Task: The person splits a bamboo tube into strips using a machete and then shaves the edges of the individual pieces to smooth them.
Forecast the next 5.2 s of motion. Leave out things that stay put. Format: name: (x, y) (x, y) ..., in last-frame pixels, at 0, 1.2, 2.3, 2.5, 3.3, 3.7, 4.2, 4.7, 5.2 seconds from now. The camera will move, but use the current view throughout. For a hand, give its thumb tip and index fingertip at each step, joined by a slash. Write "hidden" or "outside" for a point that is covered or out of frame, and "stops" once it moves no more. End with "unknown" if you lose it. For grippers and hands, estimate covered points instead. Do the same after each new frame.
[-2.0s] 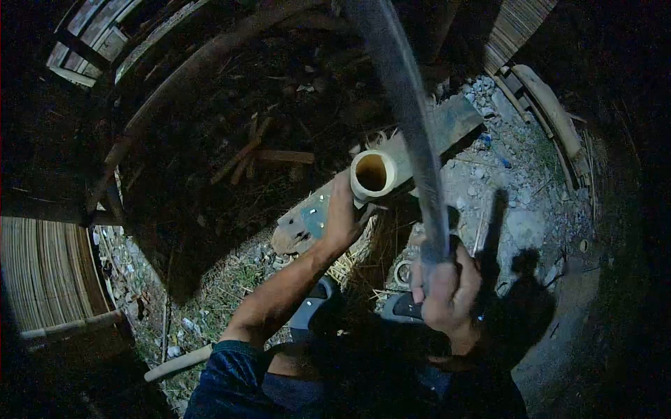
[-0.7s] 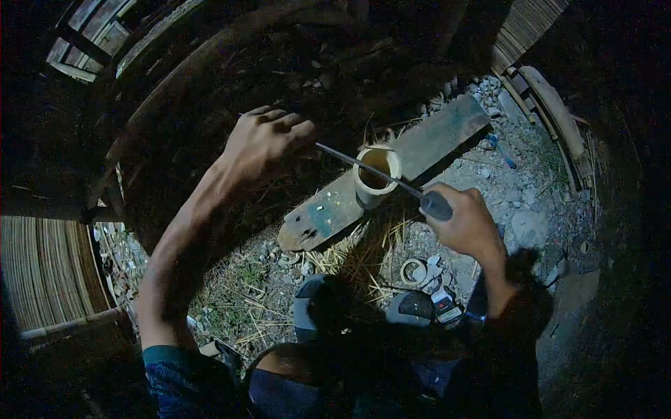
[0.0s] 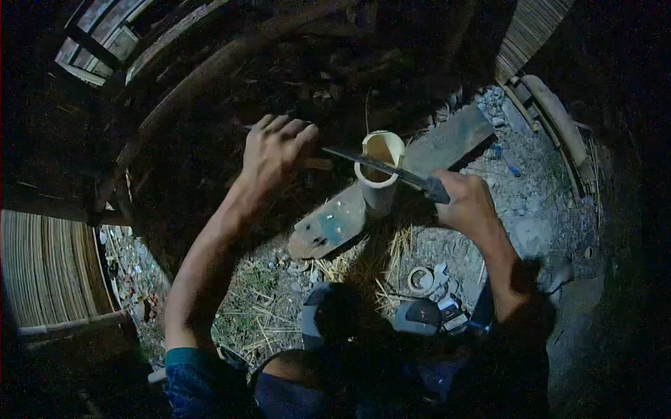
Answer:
machete with grey handle: (362, 159) (355, 173) (450, 163) (409, 147) (383, 161) (387, 156) (385, 164) (364, 127) (403, 191)
bamboo tube: (380, 173) (436, 171) (370, 191) (387, 197) (385, 196) (391, 191) (392, 186) (420, 171) (413, 175)
left hand: (315, 154)/(308, 129) (427, 195)/(418, 142) (389, 195)/(353, 152) (394, 212)/(384, 184) (394, 208)/(382, 191) (403, 210)/(389, 190) (373, 140)/(353, 61) (402, 164)/(425, 118) (399, 159)/(417, 125)
right hand: (436, 195)/(438, 179) (425, 254)/(427, 245) (457, 240)/(471, 228) (438, 248)/(441, 241) (421, 246)/(425, 241) (423, 245)/(435, 229) (426, 231)/(431, 227) (419, 221)/(431, 212) (423, 228)/(432, 219)

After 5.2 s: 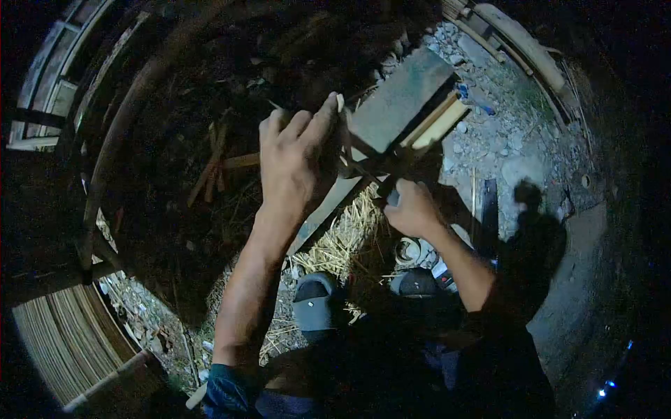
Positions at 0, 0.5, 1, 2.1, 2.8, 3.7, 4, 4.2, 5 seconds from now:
machete with grey handle: (354, 167) (344, 163) (368, 129) (318, 140) (315, 139) (293, 137) (334, 177) (330, 173) (436, 128)
bamboo tube: (344, 157) (318, 161) (301, 184) (341, 181) (338, 174) (329, 170) (328, 182) (303, 189) hidden
bunch of bamboo strips: hidden (360, 110) (360, 110) (360, 110) (360, 110) (360, 110) (360, 110) (360, 110) (364, 96)
left hand: (326, 139)/(334, 94) (303, 151)/(305, 100) (279, 178)/(232, 131) (339, 191)/(335, 178) (236, 129)/(209, 66) (309, 160)/(312, 109) (316, 157)/(312, 118) (283, 169)/(272, 137) (372, 107)/(309, 92)
right hand: (388, 203)/(396, 190) (401, 186)/(400, 180) (403, 184)/(411, 169) (381, 235)/(389, 223) (373, 217)/(383, 206) (378, 209)/(383, 199) (379, 206)/(376, 195) (387, 200)/(384, 191) (430, 197)/(441, 197)

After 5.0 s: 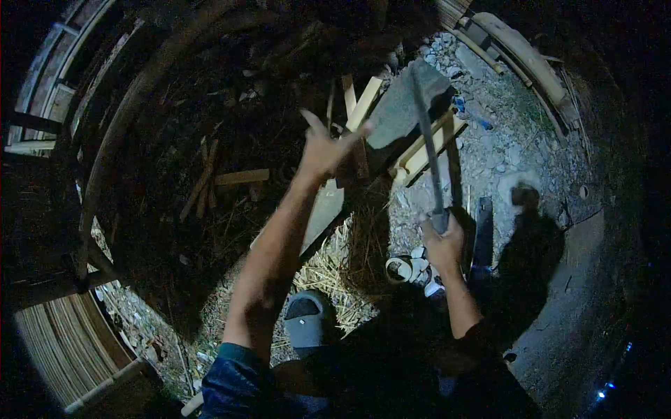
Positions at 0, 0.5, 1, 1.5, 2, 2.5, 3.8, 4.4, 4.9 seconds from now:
machete with grey handle: (430, 147) (430, 151) (443, 133) (450, 111) (451, 131) (377, 142) (254, 193) (259, 188) (264, 182)
half bamboo tube: (428, 149) (428, 149) (428, 149) (428, 149) (410, 166) (340, 229) (264, 233) stops
bunch of bamboo strips: (356, 113) (329, 131) (214, 158) (206, 170) stops
left hand: (363, 129)/(299, 110) (323, 170)/(307, 143) (200, 198)/(189, 191) (251, 196)/(241, 186) (270, 216)/(263, 206) (330, 256)/(314, 197) (318, 218)/(295, 203) (320, 221)/(296, 206) (320, 220)/(299, 200)
right hand: (422, 219)/(434, 218) (419, 214)/(429, 211) (425, 186)/(437, 185) (422, 154)/(436, 156) (422, 169)/(439, 169) (387, 233)/(397, 208) (328, 285)/(348, 275) (330, 281)/(348, 265) (334, 277)/(352, 263)

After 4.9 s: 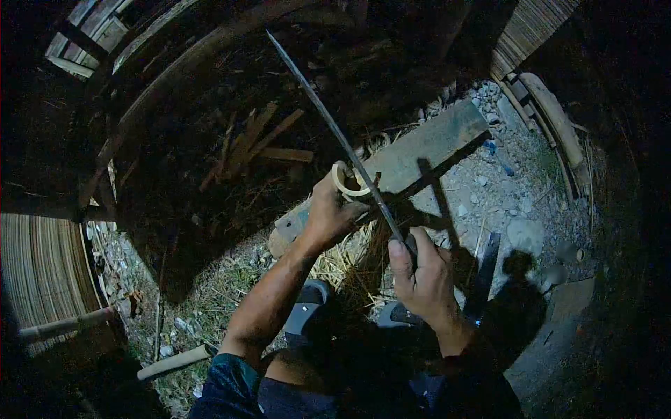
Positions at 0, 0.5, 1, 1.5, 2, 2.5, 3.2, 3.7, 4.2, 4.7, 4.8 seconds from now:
machete with grey handle: (349, 150) (348, 135) (320, 117) (379, 196) (409, 162) (393, 143) (367, 151) (367, 147) (362, 152) (371, 166) (363, 165)
half bamboo tube: (353, 183) (354, 176) (387, 183) (378, 172) (356, 171) (365, 167) (362, 178) (363, 178) (367, 174) (367, 174) (371, 151)
left hand: (369, 205)/(358, 181) (369, 209)/(346, 152) (406, 198)/(391, 121) (374, 161)/(373, 109) (364, 169)/(303, 86) (371, 184)/(343, 143) (378, 195)/(365, 181) (376, 192)/(367, 180) (305, 116)/(303, 49) (372, 149)/(370, 103) (376, 168)/(373, 123)
right hand: (389, 246)/(402, 240) (392, 234)/(405, 231) (407, 223)/(417, 201) (398, 226)/(400, 212) (431, 215)/(439, 205) (399, 239)/(411, 237) (398, 243)/(410, 231) (396, 243)/(411, 226) (397, 224)/(408, 217) (386, 213)/(401, 207) (391, 219)/(400, 205)

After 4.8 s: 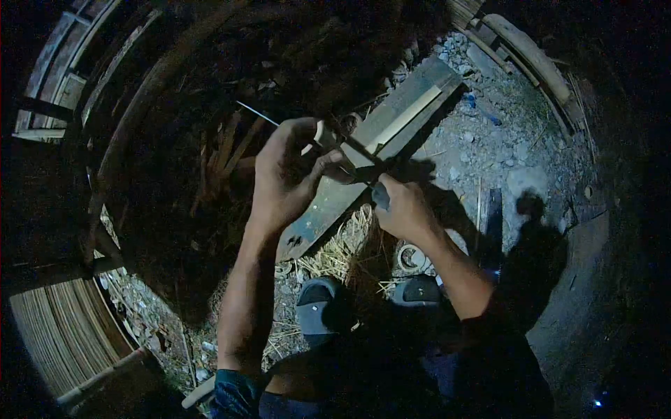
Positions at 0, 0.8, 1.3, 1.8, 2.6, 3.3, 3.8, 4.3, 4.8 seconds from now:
machete with grey handle: (330, 155) (333, 164) (375, 134) (362, 136) (315, 151) (328, 172) (284, 134) (338, 182) (358, 162)
half bamboo tube: (323, 145) (304, 184) (310, 192) (325, 192) (335, 191) (331, 181) (328, 173) (332, 180) (296, 190)
left hand: (334, 160)/(318, 113) (310, 184)/(312, 141) (297, 195)/(271, 165) (342, 200)/(337, 180) (343, 201)/(341, 185) (316, 200)/(286, 81) (309, 181)/(315, 145) (315, 191)/(319, 171) (239, 188)/(235, 173)
right hand: (373, 204)/(380, 186) (403, 189)/(401, 184) (411, 180)/(414, 155) (383, 222)/(400, 216) (380, 235)/(388, 227) (370, 223)/(382, 214) (375, 217)/(374, 189) (380, 211)/(380, 199) (412, 203)/(407, 182)

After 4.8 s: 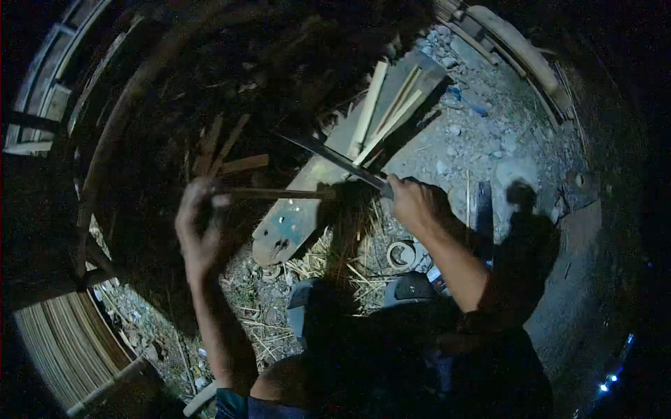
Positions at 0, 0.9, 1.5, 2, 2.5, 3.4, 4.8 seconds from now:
machete with grey handle: (341, 161) (350, 211) (350, 211) (350, 211) (349, 208) (342, 218) (282, 243)
half bamboo tube: (275, 194) (326, 144) hidden hidden hidden hidden hidden
bunch of bamboo strips: (383, 110) (369, 111) (367, 109) (362, 98) (276, 95) hidden (209, 148)
left hand: (217, 195)/(212, 180) (321, 165)/(310, 148) (371, 142)/(334, 122) (348, 130)/(331, 112) (265, 157)/(254, 141) (245, 87)/(242, 84) (295, 275)/(294, 267)
right hand: (399, 200)/(392, 179) (360, 139)/(401, 119) (384, 176)/(384, 148) (372, 215)/(377, 188) (359, 230)/(373, 182) (378, 227)/(385, 195) (290, 254)/(284, 210)

